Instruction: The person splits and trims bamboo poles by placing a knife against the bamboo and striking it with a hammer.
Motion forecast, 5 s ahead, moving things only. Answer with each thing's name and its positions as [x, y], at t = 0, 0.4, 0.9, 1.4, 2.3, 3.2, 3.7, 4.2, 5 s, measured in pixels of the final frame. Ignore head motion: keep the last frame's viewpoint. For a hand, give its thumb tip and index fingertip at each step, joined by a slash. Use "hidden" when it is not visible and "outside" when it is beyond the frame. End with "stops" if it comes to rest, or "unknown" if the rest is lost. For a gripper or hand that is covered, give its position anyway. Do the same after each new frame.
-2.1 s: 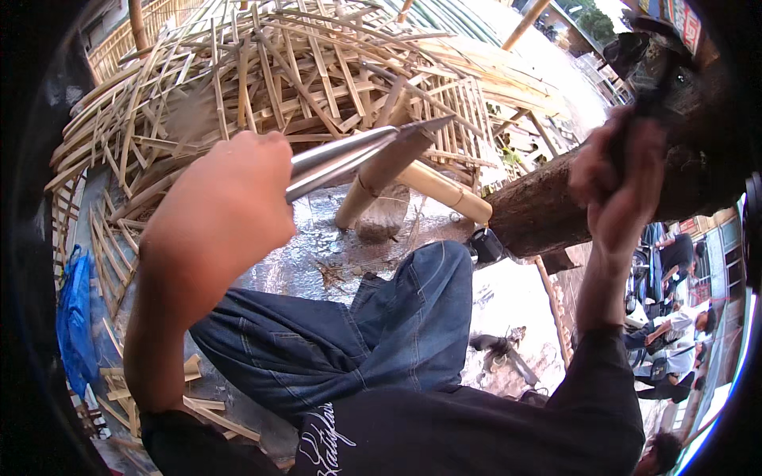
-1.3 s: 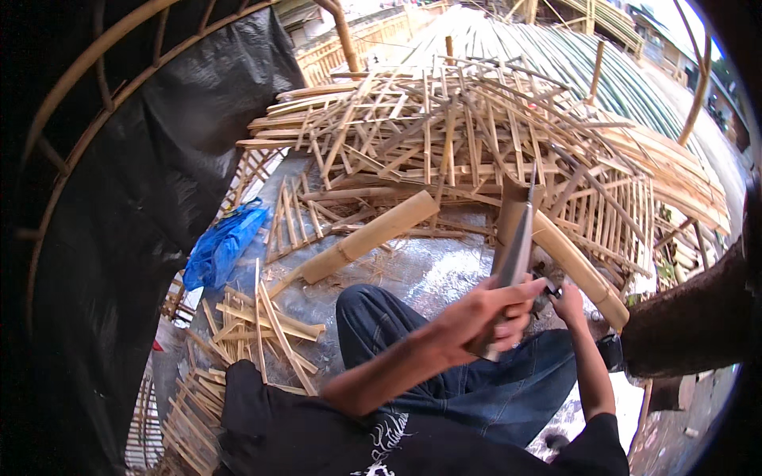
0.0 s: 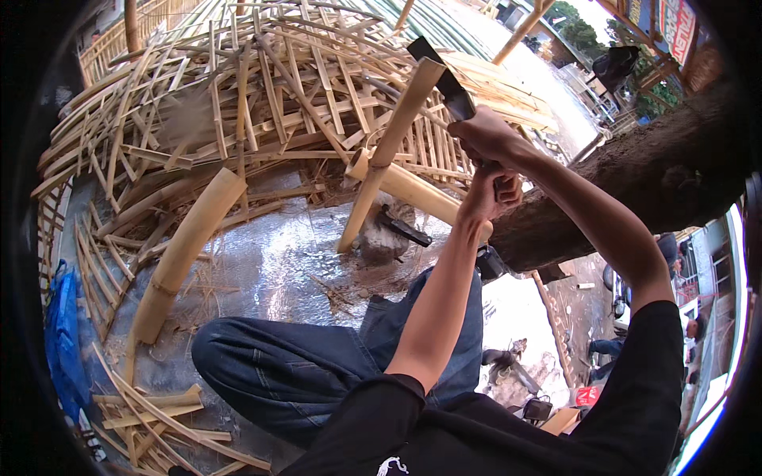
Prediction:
steel-handled knife: [460, 105] [450, 96] [446, 85] [365, 115] [282, 176] [366, 247] [367, 239] [362, 219] [348, 224]
black claw hammer: [402, 228] [402, 228] [402, 228] [398, 225] [392, 220] [613, 203] [524, 230] [625, 179] [646, 197]
partly split bamboo piece: [383, 157] [382, 151] [392, 155] [346, 151] [376, 179] [441, 223] [436, 216] [423, 207] [413, 211]
left hand: [510, 164]/[494, 184] [493, 158]/[479, 179] [470, 149]/[459, 172] [406, 186]/[400, 216] [301, 229]/[262, 212] [308, 288]/[289, 288] [299, 283]/[287, 257] [291, 263]/[275, 244] [282, 267]/[263, 253]
right hand: [454, 131]/[465, 140] [442, 115]/[454, 127] [425, 107]/[430, 122] [347, 140]/[353, 144] [393, 234]/[404, 217] [594, 235]/[578, 214] [518, 257]/[517, 242] [610, 218]/[587, 214] [618, 224]/[599, 220]

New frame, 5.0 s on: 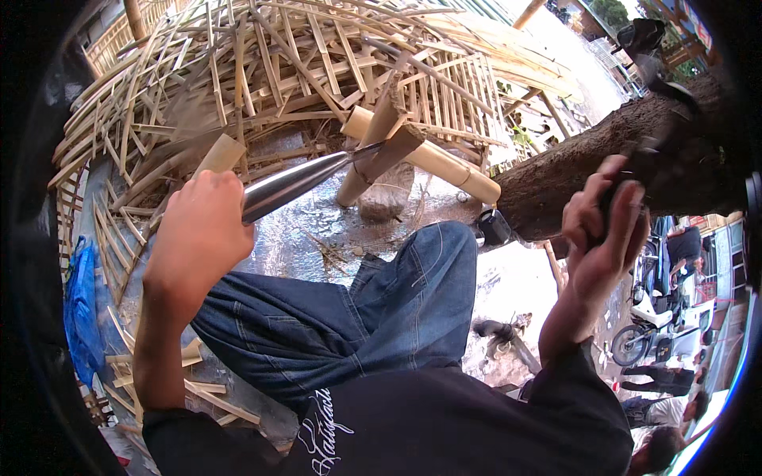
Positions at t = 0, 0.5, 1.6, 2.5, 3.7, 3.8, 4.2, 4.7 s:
steel-handled knife: [304, 178] [304, 178] [294, 162] [302, 142] [295, 133] [297, 125] [316, 139] [304, 138]
black claw hammer: [645, 152] [455, 169] [633, 125] [503, 131] [470, 99] [419, 138] [568, 103] [400, 118]
partly split bamboo piece: [371, 164] [371, 162] [367, 138] [370, 125] [360, 114] [359, 108] [381, 119] [362, 120]
left hand: [240, 220]/[224, 208] [241, 215]/[229, 199] [241, 200]/[231, 184] [247, 177]/[235, 162] [250, 169]/[239, 155] [257, 165]/[241, 154] [294, 180]/[281, 155] [266, 183]/[255, 175]
right hand: [608, 184]/[583, 177] [490, 184]/[496, 167] [574, 139]/[541, 133] [473, 140]/[463, 144] [449, 121]/[446, 140] [417, 157]/[427, 171] [499, 138]/[485, 130] [396, 143]/[402, 160]

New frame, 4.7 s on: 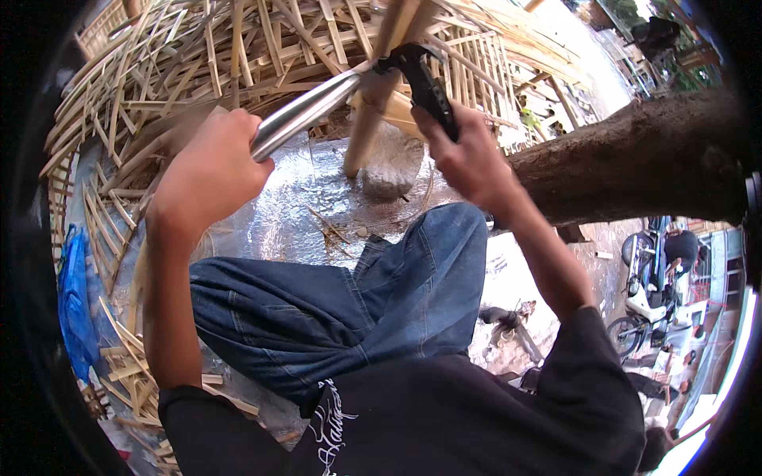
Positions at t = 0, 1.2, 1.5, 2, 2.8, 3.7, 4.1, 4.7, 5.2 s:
steel-handled knife: [310, 108] [324, 118] [323, 114] [309, 109] [298, 116] [295, 116] [294, 116] [259, 145] [286, 147]
black claw hammer: [426, 89] [460, 113] [534, 117] [459, 134] [589, 92] [605, 101] [549, 109] [473, 151] [592, 88]
partly split bamboo piece: [379, 89] [399, 111] [402, 108] [389, 99] [382, 108] [370, 105] [365, 103] [350, 118] [367, 119]
left hand: [265, 161]/[251, 152] [260, 153]/[255, 135] [255, 146]/[251, 127] [241, 140]/[239, 128] [233, 150]/[234, 129] [228, 146]/[235, 125] [232, 143]/[237, 120] [235, 198]/[220, 167] [229, 182]/[216, 169]
right hand: [421, 116]/[425, 137] [446, 124]/[452, 146] [523, 132]/[505, 151] [465, 149]/[468, 161] [555, 115]/[537, 137] [547, 118]/[520, 117] [510, 119]/[494, 124] [476, 161]/[466, 163] [527, 127]/[511, 130]

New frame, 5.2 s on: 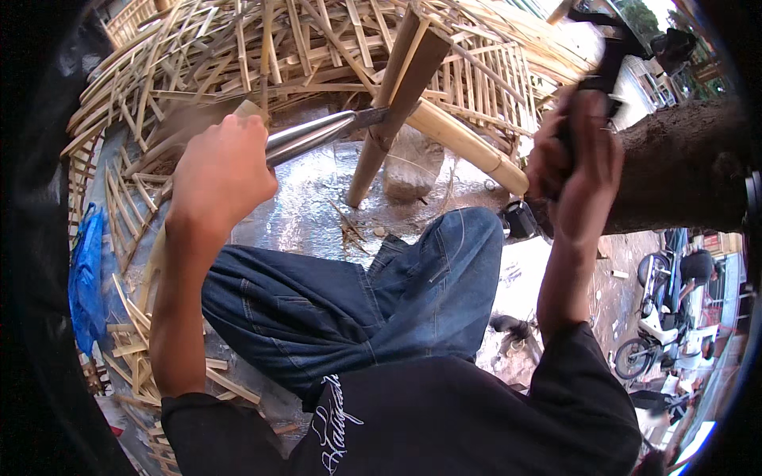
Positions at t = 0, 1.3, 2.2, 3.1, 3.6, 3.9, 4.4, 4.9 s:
steel-handled knife: [313, 133] [332, 141] [300, 126] [301, 124] [321, 140] [322, 145] [313, 125] [331, 148]
black claw hammer: [598, 86] [473, 140] [484, 169] [562, 121] [574, 124] [492, 136] [617, 137] [472, 148]
partly split bamboo piece: [391, 113] [387, 137] [375, 105] [375, 100] [397, 122] [400, 127] [389, 108] [408, 129]
left hand: [256, 161]/[245, 149] [271, 158]/[273, 136] [246, 161]/[239, 145] [247, 158]/[241, 144] [259, 166]/[257, 153] [262, 172]/[259, 157] [255, 151]/[251, 134] [264, 163]/[265, 152]
right hand: [538, 121]/[523, 126] [498, 137]/[501, 153] [514, 155]/[463, 181] [577, 122]/[532, 144] [573, 142]/[521, 148] [514, 138]/[480, 165] [544, 131]/[502, 152] [498, 138]/[476, 169]

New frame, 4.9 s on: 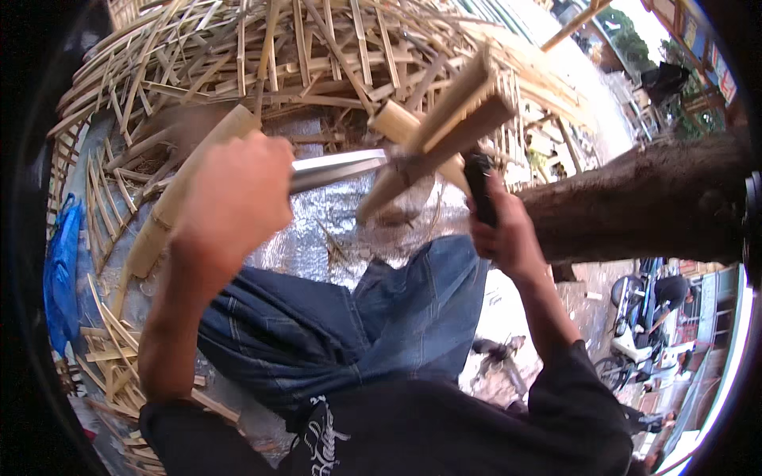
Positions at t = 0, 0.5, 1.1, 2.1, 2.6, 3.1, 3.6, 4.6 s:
steel-handled knife: [337, 168] [355, 174] [373, 174] [352, 175] [347, 176] [352, 171] [322, 161] [318, 163]
black claw hammer: [479, 181] [626, 198] [655, 254] [491, 189] [511, 214] [638, 168] [571, 195] [527, 178]
partly split bamboo piece: [419, 157] [437, 171] [448, 165] [431, 169] [424, 166] [423, 166] [399, 146] [393, 148]
left hand: [264, 177]/[265, 164] [290, 186]/[286, 174] [317, 195]/[311, 180] [294, 199]/[290, 179] [278, 193]/[279, 178] [281, 187]/[281, 174] [262, 178]/[263, 166] [256, 184]/[257, 171]
right hand: [506, 174]/[479, 202] [622, 217]/[578, 224] [641, 260]/[617, 234] [606, 214]/[579, 205] [539, 220]/[520, 233] [594, 194]/[566, 200] [506, 195]/[497, 218] [547, 168]/[513, 193]

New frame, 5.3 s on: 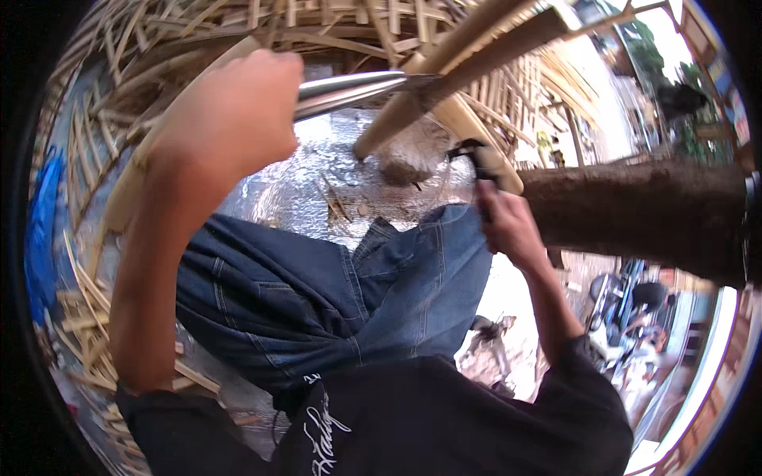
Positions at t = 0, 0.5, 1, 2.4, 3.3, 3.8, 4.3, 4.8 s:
steel-handled knife: [348, 92] [339, 105] [337, 92] [502, 157] [495, 116] [482, 57] [478, 48] [468, 39]
black claw hammer: [481, 173] [587, 131] [691, 184] [433, 139] stops
partly split bamboo piece: [431, 89] [430, 95] [432, 84] [494, 73] [461, 79] [436, 38] [426, 38] [416, 41]
left hand: [268, 113]/[266, 93] [260, 130]/[260, 112] [256, 124]/[255, 98] [539, 201]/[526, 202] [561, 196]/[545, 211] [542, 123]/[526, 137] [533, 110]/[519, 129] [519, 101]/[504, 120]
right hand: [495, 184]/[496, 212] [596, 152]/[559, 173] [641, 180]/[600, 174] [515, 160]/[483, 164] [485, 138]/[502, 150] [469, 73]/[489, 82] [463, 61]/[477, 71] [453, 49]/[464, 65]

